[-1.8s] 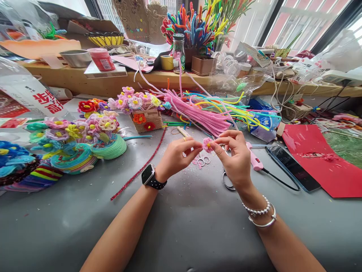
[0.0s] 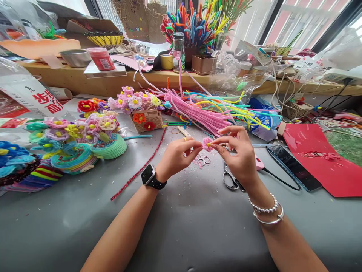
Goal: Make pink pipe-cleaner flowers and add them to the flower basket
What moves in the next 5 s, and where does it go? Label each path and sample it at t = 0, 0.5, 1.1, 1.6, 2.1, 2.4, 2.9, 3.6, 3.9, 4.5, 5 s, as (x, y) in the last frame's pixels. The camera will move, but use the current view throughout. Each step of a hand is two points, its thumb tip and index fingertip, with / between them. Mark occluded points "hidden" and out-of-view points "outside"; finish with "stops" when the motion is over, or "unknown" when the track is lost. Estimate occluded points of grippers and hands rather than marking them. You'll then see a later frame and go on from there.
pink pipe-cleaner flower: (208, 144) (207, 144) (207, 144) (207, 144) (206, 142) (208, 147) (209, 150) (197, 160) (198, 159) (198, 164) (189, 167)
left hand: (202, 150)/(203, 150) (203, 151)/(204, 150) (202, 150)/(204, 150) (202, 151)/(204, 150) (200, 147)/(202, 150) (202, 150)/(204, 154) (204, 152)/(206, 156) (201, 145)/(202, 150) (203, 148)/(201, 151) (207, 159)/(200, 163) (197, 163)/(192, 164)
right hand: (214, 145)/(212, 143) (215, 146)/(212, 144) (215, 145)/(212, 145) (215, 146)/(212, 144) (213, 146)/(209, 136) (206, 154)/(203, 145) (207, 152)/(206, 150) (201, 155)/(194, 154) (206, 147)/(203, 142) (208, 145)/(208, 148) (209, 146)/(210, 147)

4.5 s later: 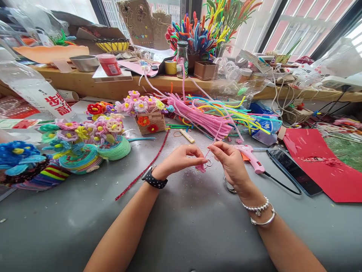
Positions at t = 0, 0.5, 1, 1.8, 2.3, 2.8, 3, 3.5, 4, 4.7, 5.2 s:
pink pipe-cleaner flower: (201, 166) (192, 169) (181, 156) (166, 132) (162, 126) (167, 127) (168, 127) (171, 128) stops
cream-colored lighter: (187, 136) (187, 136) (187, 136) (183, 133) (178, 140) (177, 144) (178, 142) stops
left hand: (210, 161)/(203, 165) (200, 165)/(195, 166) (189, 150)/(184, 155) (162, 125)/(161, 127) (158, 121)/(156, 120) (162, 123)/(161, 124) (164, 123)/(162, 125) (167, 125)/(165, 125) stops
right hand: (210, 148)/(210, 151) (212, 149)/(212, 150) (224, 140)/(222, 141) (189, 136)/(189, 134) (185, 130)/(174, 145) (179, 130)/(177, 152) (182, 129)/(181, 150) (182, 130)/(182, 150) stops

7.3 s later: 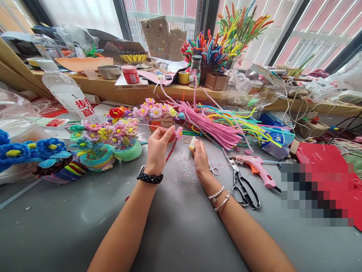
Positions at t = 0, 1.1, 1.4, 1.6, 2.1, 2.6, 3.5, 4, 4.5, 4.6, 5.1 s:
pink pipe-cleaner flower: (179, 134) (170, 116) (144, 101) (137, 83) (154, 87) (155, 99) (161, 102) (164, 96) (163, 99) (164, 100) (161, 97)
left hand: (176, 128)/(171, 134) (173, 129)/(175, 124) (152, 113)/(137, 105) (149, 97)/(135, 88) (158, 92)/(153, 90) (153, 101)/(153, 102) (161, 105)/(158, 107) (164, 103)/(161, 103) (164, 106)/(160, 107) (163, 106)/(160, 107) (160, 103)/(158, 105)
right hand: (196, 141)/(194, 138) (187, 146)/(184, 146) (184, 148)/(182, 146) (185, 148)/(183, 146) (186, 148)/(184, 146) (185, 149)/(183, 146) (184, 149)/(182, 147) stops

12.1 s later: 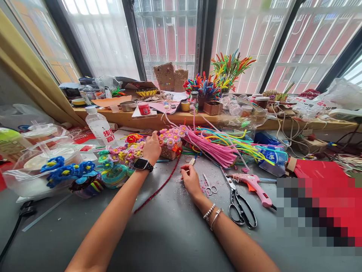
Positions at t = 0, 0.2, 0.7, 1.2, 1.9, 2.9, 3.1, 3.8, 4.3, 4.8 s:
woven flower basket: (169, 150) (169, 150) (169, 148) (166, 144) (165, 145) (164, 145) (164, 145) (165, 148) stops
mint green pipe-cleaner flower: hidden hidden hidden hidden hidden hidden hidden (155, 122) (181, 147) (194, 148)
left hand: (157, 145)/(157, 132) (157, 145)/(159, 133) (162, 146)/(162, 135) (173, 153)/(172, 143) (174, 151)/(172, 140) (174, 145)/(171, 143) (172, 143)/(171, 142) (160, 127)/(158, 128) (183, 153)/(182, 152) (178, 160)/(178, 157)

